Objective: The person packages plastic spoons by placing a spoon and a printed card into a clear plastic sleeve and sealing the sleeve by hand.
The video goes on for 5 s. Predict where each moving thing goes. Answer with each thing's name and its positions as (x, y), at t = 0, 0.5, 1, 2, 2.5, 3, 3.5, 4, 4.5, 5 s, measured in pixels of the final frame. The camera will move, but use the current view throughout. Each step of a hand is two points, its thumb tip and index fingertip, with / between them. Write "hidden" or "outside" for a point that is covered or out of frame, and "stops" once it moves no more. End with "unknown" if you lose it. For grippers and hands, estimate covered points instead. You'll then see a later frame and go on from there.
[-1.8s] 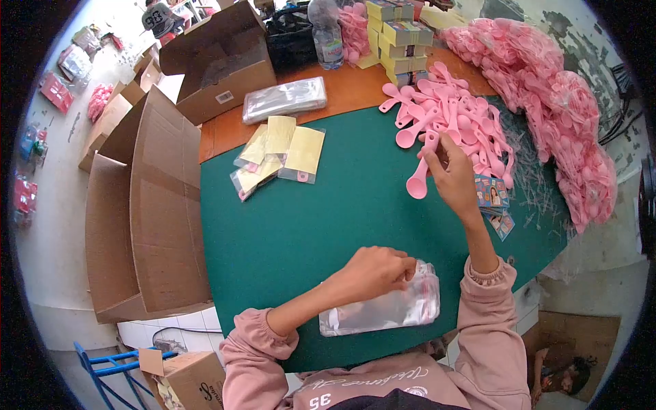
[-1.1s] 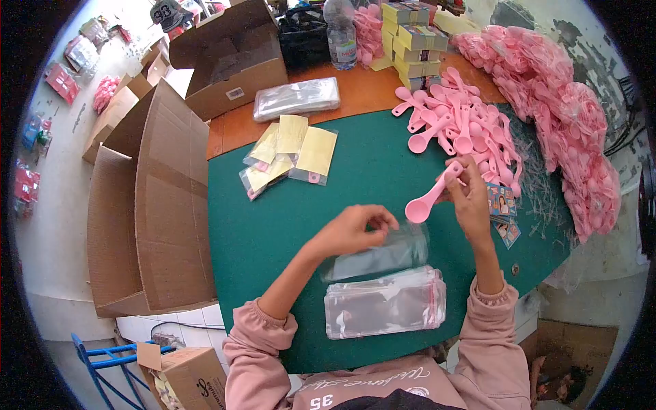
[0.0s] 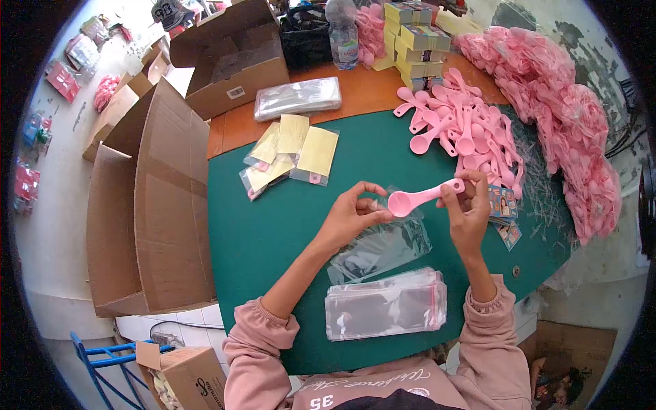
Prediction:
pink plastic spoon: (422, 197) (421, 197) (399, 211) (368, 233) (367, 234) (366, 236) (375, 254) (401, 223) (393, 188) (391, 189)
clear plastic sleeve: (371, 231) (375, 229) (388, 218) (378, 215) (376, 223) (378, 227) (381, 246) (410, 211) (385, 180) (383, 181)
printed card with yellow back: hidden hidden (498, 198) (456, 187) (440, 189) (434, 202) (416, 226) (405, 206) (382, 169) (383, 169)
left hand: (388, 216)/(384, 196) (393, 215)/(396, 195) (400, 194)/(406, 208) (400, 192)/(410, 197) (401, 198)/(405, 203) (401, 205)/(402, 208) (409, 232)/(412, 186) (380, 221)/(396, 182) (372, 187)/(358, 173) (371, 208)/(362, 173)
right hand: (446, 186)/(459, 173) (441, 182)/(453, 166) (439, 187)/(433, 178) (483, 176)/(484, 172) (456, 184)/(457, 182) (458, 191)/(460, 187) (421, 230)/(428, 227) (427, 210)/(437, 212) (408, 215)/(406, 190) (470, 167)/(469, 157)

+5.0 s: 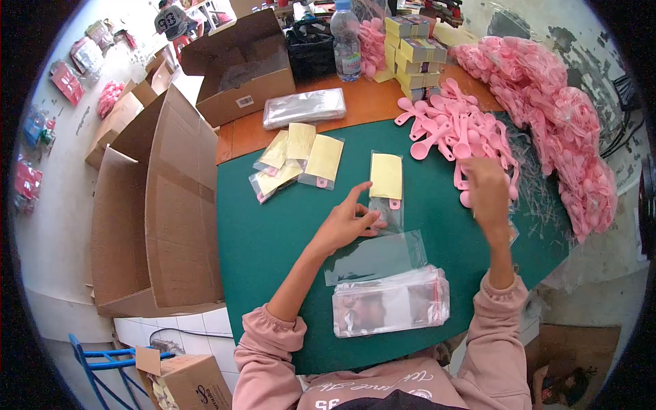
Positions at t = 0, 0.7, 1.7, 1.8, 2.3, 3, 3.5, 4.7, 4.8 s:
pink plastic spoon: (395, 195) hidden (401, 189) (399, 192) (399, 198) (340, 166) hidden hidden hidden
clear plastic sleeve: (386, 189) (386, 186) (390, 184) (389, 184) (388, 184) (332, 152) (324, 153) stops
printed card with yellow back: (386, 176) (386, 178) (388, 175) (386, 177) (387, 179) (332, 147) (325, 149) stops
clear plastic sleeve: (375, 258) (375, 258) (375, 258) (375, 258) (375, 258) (375, 258) (381, 246) (386, 218) (387, 216)
pink plastic spoon: (430, 140) (430, 140) (430, 140) (430, 140) (430, 140) (430, 140) (435, 160) (404, 201) (397, 200)
left hand: (377, 212)/(367, 181) (373, 216)/(369, 191) (369, 217)/(373, 209) (380, 221)/(381, 211) (374, 207)/(369, 209) (321, 176)/(318, 159) (397, 231)/(396, 219) (393, 204)/(403, 216) (391, 199)/(402, 210)
right hand: (467, 171)/(466, 163) (379, 234)/(383, 228) (412, 209)/(413, 199) (412, 211)/(412, 202) (405, 204)/(409, 206) (440, 150)/(437, 134) (447, 157)/(445, 151) (423, 183)/(431, 173) (428, 180)/(424, 172)

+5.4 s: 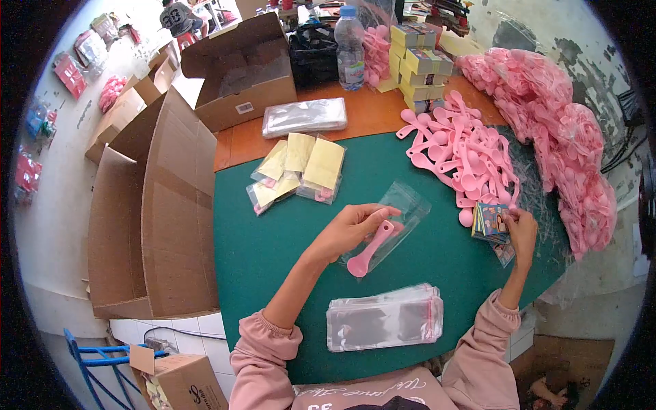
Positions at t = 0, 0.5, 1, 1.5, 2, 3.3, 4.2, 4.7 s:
clear plastic sleeve: (385, 228) (387, 239) (386, 261) (405, 232) (393, 217) (384, 198) stops
pink plastic spoon: (370, 250) (369, 259) (368, 271) (394, 243) (403, 224) (393, 209) (397, 203) (398, 209)
printed card with yellow back: (493, 218) (468, 199) (417, 250) (399, 227) (387, 202) (383, 188) stops
left hand: (386, 212)/(395, 217) (393, 221)/(402, 230) (400, 243)/(403, 242) (368, 241)/(380, 205) (379, 215)/(369, 199) (370, 228)/(370, 204) (368, 229)/(380, 219) (373, 227)/(371, 223)
right hand: (505, 216)/(511, 210) (493, 194)/(493, 188) (423, 243)/(429, 234) (420, 227)/(429, 225) (408, 239)/(406, 205) (379, 251)/(381, 242) (400, 229)/(403, 213) (406, 224)/(406, 222)

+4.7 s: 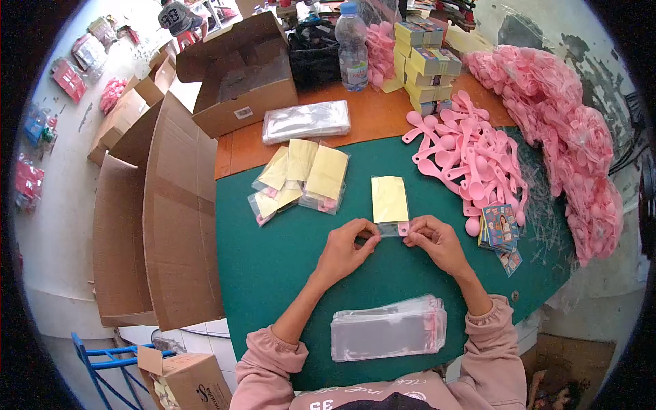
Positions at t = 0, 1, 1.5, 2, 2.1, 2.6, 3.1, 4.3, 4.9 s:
clear plastic sleeve: (391, 205) (384, 206) (337, 198) stops
pink plastic spoon: (403, 220) (390, 223) (335, 218) stops
printed card with yellow back: (390, 199) (386, 198) (341, 192) stops
pink plastic spoon: (437, 174) (437, 174) (435, 193) (433, 194) (437, 194) (424, 222) (408, 245) (372, 264) (368, 269)
clear plastic sleeve: hidden hidden (391, 332) (390, 333) (390, 332) (378, 265) (385, 267) (394, 248) (384, 260)
printed card with yellow back: (499, 223) (499, 223) (499, 223) (499, 223) (499, 223) (499, 223) (499, 223) (493, 193) (429, 237)
left hand: (377, 239)/(375, 234) (364, 226)/(365, 204) (407, 322)/(405, 297) (412, 316)/(414, 306) (410, 314)/(412, 305) (388, 246)/(384, 230) (400, 245)/(403, 228) (395, 229)/(403, 237) (394, 238)/(398, 245)
right hand: (412, 236)/(411, 233) (415, 223)/(414, 208) (448, 205)/(454, 197) (450, 200)/(454, 190) (458, 196)/(461, 191) (451, 205)/(446, 205) (423, 229)/(427, 216) (503, 203)/(508, 196) (455, 227)/(449, 219)

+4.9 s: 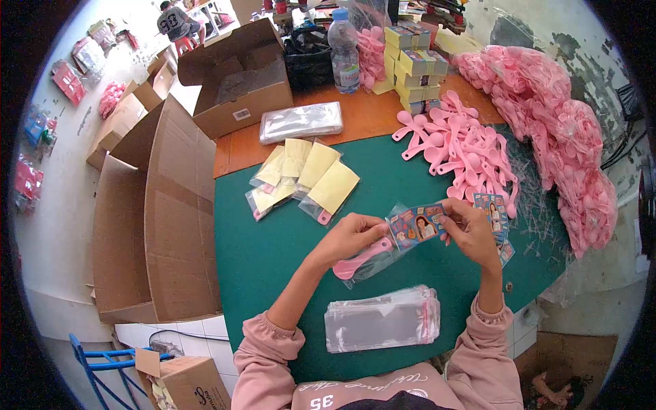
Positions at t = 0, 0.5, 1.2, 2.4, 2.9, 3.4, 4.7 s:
pink plastic spoon: (361, 259) (360, 261) (370, 272) hidden hidden hidden (405, 217)
clear plastic sleeve: (375, 249) (374, 256) (383, 267) (389, 195) (386, 196) (386, 199) (396, 211)
printed card with yellow back: (418, 225) (420, 234) (405, 252) (390, 182) (387, 187) (386, 190) (395, 197)
left hand: (385, 228)/(389, 236) (387, 230)/(391, 235) (400, 251)/(400, 224) (353, 224)/(351, 204) (363, 220)/(363, 208) (368, 226)/(370, 214) (376, 231)/(380, 226)
right hand: (443, 215)/(437, 208) (444, 223)/(438, 221) (407, 254)/(415, 248) (378, 241)/(380, 227) (378, 237)/(382, 228) (378, 249)/(381, 239) (410, 237)/(413, 230)

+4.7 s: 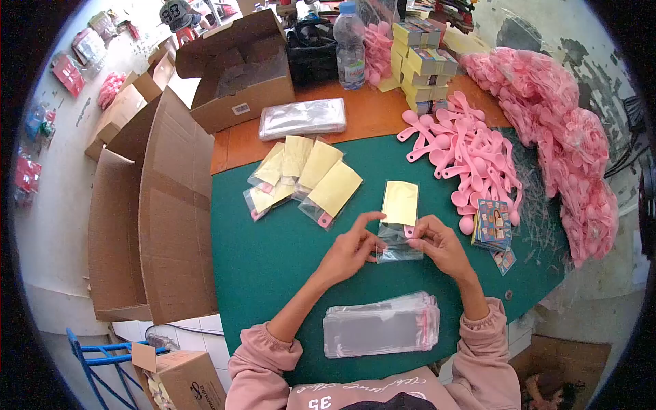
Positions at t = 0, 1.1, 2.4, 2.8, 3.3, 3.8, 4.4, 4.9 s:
pink plastic spoon: (409, 224) (407, 232) (357, 191) stops
clear plastic sleeve: (400, 217) (395, 215) (337, 192) stops
printed card with yellow back: (400, 203) (394, 209) (332, 191) stops
pink plastic spoon: hidden hidden hidden (447, 199) (427, 228) (420, 230) (397, 243) (363, 253)
clear plastic sleeve: hidden hidden (383, 328) (385, 328) (386, 292) (381, 271) (388, 259) (384, 235)
left hand: (378, 236)/(383, 231) (384, 241)/(378, 233) (389, 258)/(382, 245) (411, 309)/(409, 295) (398, 263)/(403, 258) (391, 249)/(392, 235) (395, 232)/(404, 244) (384, 213)/(397, 220)
right hand: (413, 243)/(416, 236) (413, 235)/(415, 223) (447, 188)/(445, 179) (461, 191)/(451, 188) (452, 206)/(437, 204) (444, 208)/(433, 206) (429, 217)/(425, 214) (503, 215)/(513, 212)

